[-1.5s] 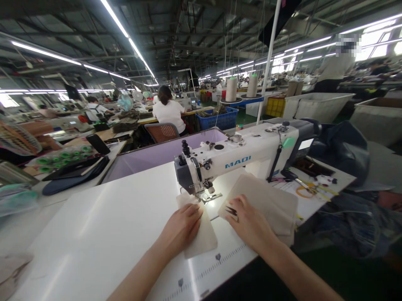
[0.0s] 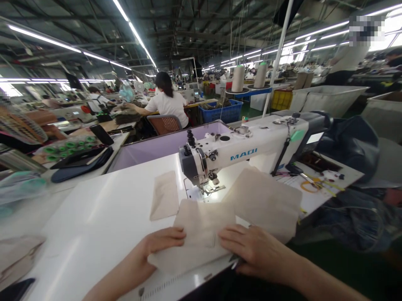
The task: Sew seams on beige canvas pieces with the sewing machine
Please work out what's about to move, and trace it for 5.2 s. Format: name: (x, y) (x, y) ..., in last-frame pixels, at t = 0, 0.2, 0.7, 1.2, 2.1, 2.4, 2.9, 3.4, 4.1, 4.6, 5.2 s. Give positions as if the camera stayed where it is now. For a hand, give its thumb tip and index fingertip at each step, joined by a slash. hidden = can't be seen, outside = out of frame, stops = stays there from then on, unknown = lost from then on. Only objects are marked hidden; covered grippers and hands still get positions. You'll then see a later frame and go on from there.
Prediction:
beige canvas piece: (198, 236) (193, 235) (185, 233) (188, 240) (187, 229) (184, 228) (185, 233) (185, 231) (183, 237) (184, 237) (188, 222)
metal thread snips: (236, 262) (229, 269) (207, 259) (233, 265) (231, 218) (220, 216) (217, 217) (215, 216) (216, 218) (217, 217) (211, 227)
left hand: (169, 253)/(182, 243) (168, 224)/(171, 206) (182, 258)/(197, 238) (169, 266)/(183, 256) (160, 242)/(162, 250) (157, 230)/(159, 239) (158, 238)/(159, 244) (158, 238)/(157, 245) (152, 239)/(148, 253) (153, 237)/(153, 248) (168, 224)/(174, 217)
right hand: (233, 271)/(219, 250) (230, 264)/(222, 266) (197, 266)/(208, 262) (231, 263)/(228, 264) (217, 221)/(227, 221) (210, 222)/(208, 221) (209, 216)/(209, 223) (208, 215)/(211, 225) (209, 217)/(210, 227) (209, 217)/(211, 227) (214, 224)/(209, 225)

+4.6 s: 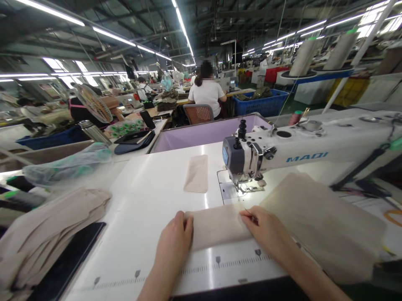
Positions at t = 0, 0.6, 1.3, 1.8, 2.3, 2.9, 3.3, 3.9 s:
beige canvas piece: (217, 227) (221, 213) (227, 191) (227, 191) (227, 190) (227, 189) (223, 183) (216, 177)
metal thread snips: (252, 217) (244, 225) (244, 218) (244, 217) (243, 215) (243, 212) (244, 209) (248, 213)
left hand: (188, 217)/(187, 226) (201, 210)/(206, 204) (231, 186)/(231, 178) (231, 185)/(230, 179) (230, 184)/(227, 182) (234, 210)/(244, 206) (230, 198)/(239, 193) (232, 201)/(236, 196)
right hand: (244, 215)/(244, 225) (248, 223)/(242, 222) (243, 218)/(241, 213) (243, 217)/(243, 214) (243, 215)/(243, 213) (247, 212)/(242, 207) (247, 209)/(240, 205) (252, 215)/(243, 205)

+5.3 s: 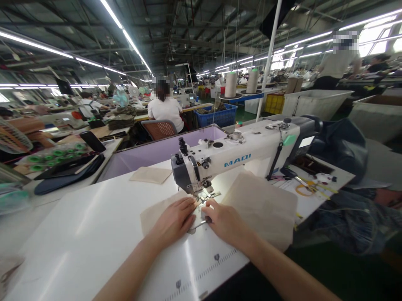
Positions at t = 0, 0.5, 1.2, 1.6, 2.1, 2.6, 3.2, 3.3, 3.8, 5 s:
beige canvas piece: (167, 213) (166, 210) (184, 234) (186, 235) (184, 237) (186, 236) (184, 237) (183, 237) (184, 238) (173, 226)
metal thread snips: (207, 219) (207, 220) (216, 221) (214, 222) (212, 228) (215, 214) (214, 226) (214, 228) (218, 242) (211, 225)
left hand: (195, 215)/(201, 206) (194, 209)/(199, 203) (171, 218)/(165, 223) (168, 223)/(161, 230) (169, 230)/(156, 235) (171, 236)/(174, 233) (185, 244)/(180, 226) (185, 244)/(180, 226) (184, 238)/(189, 223) (199, 216)/(204, 205)
right hand: (209, 218)/(205, 216) (210, 220)/(206, 218) (213, 224)/(208, 216) (207, 230)/(206, 212) (208, 238)/(205, 209) (207, 219)/(207, 204) (208, 239)/(204, 207) (208, 240)/(203, 207) (213, 243)/(212, 242) (210, 225)/(206, 226)

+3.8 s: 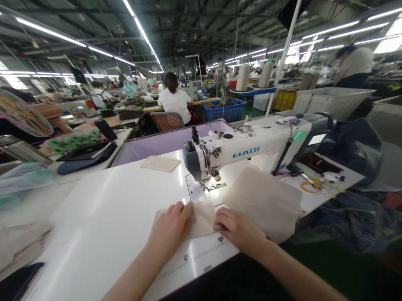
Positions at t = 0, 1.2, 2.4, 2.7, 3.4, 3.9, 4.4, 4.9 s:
beige canvas piece: (190, 220) (180, 208) (180, 201) (178, 192) (176, 188) (176, 187) (177, 187) (191, 232)
metal thread snips: (221, 226) (215, 210) (211, 206) (211, 202) (212, 206) stops
left hand: (190, 219)/(194, 207) (204, 202)/(209, 193) (204, 210)/(211, 203) (199, 200)/(206, 194) (198, 195)/(205, 189) (198, 196)/(204, 188) (198, 195)/(202, 188) (193, 197)/(202, 198)
right hand: (216, 226)/(216, 225) (215, 210)/(210, 211) (213, 204)/(207, 204) (212, 200)/(206, 201) (214, 205)/(207, 205) stops

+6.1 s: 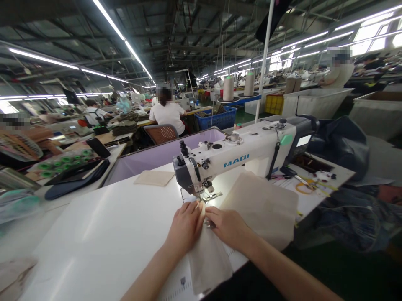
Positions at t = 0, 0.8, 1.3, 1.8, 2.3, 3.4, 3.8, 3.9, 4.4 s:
beige canvas piece: (205, 247) (202, 230) (200, 227) (179, 206) hidden hidden hidden hidden hidden
beige canvas piece: (259, 206) (259, 206) (259, 206) (259, 203) (259, 206) (207, 262) (190, 243) (191, 251) (188, 258)
metal thread snips: (209, 223) (208, 219) (207, 218) (234, 220) (244, 222) (241, 262) (234, 274) (233, 275) (235, 244)
left hand: (202, 215)/(205, 206) (203, 225)/(207, 215) (201, 224)/(204, 214) (183, 223)/(187, 212) (219, 223)/(224, 224) (164, 263)/(180, 255) outside/(191, 263) outside/(192, 274) (156, 287)/(161, 288)
right hand: (212, 224)/(206, 221) (210, 220)/(206, 219) (209, 219)/(204, 217) (238, 222)/(229, 218) (248, 223)/(246, 224) (235, 263)/(224, 260) (223, 296)/(222, 266) outside/(217, 264) (224, 249)/(229, 261)

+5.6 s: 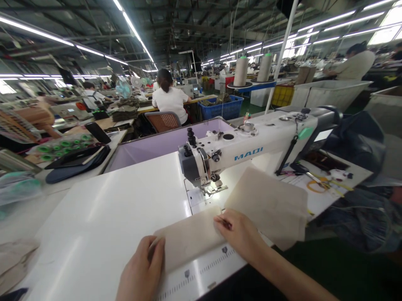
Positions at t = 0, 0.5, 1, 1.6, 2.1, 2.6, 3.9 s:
beige canvas piece: (188, 237) (191, 237) (191, 237) (192, 241) (194, 239) (199, 208) (195, 201)
metal thread snips: (225, 223) (226, 224) (225, 223) (227, 225) (222, 229) (216, 231) (213, 220)
left hand: (160, 241)/(160, 247) (160, 238)/(161, 245) (162, 239)/(162, 244) (158, 239)/(156, 252) (158, 243)/(166, 241) (197, 200)/(195, 191) (197, 189)/(195, 186)
right hand: (219, 221)/(224, 232) (220, 222)/(223, 232) (220, 222)/(223, 231) (220, 220)/(223, 233) (225, 228)/(220, 230) (217, 230)/(212, 227) (212, 220)/(212, 218)

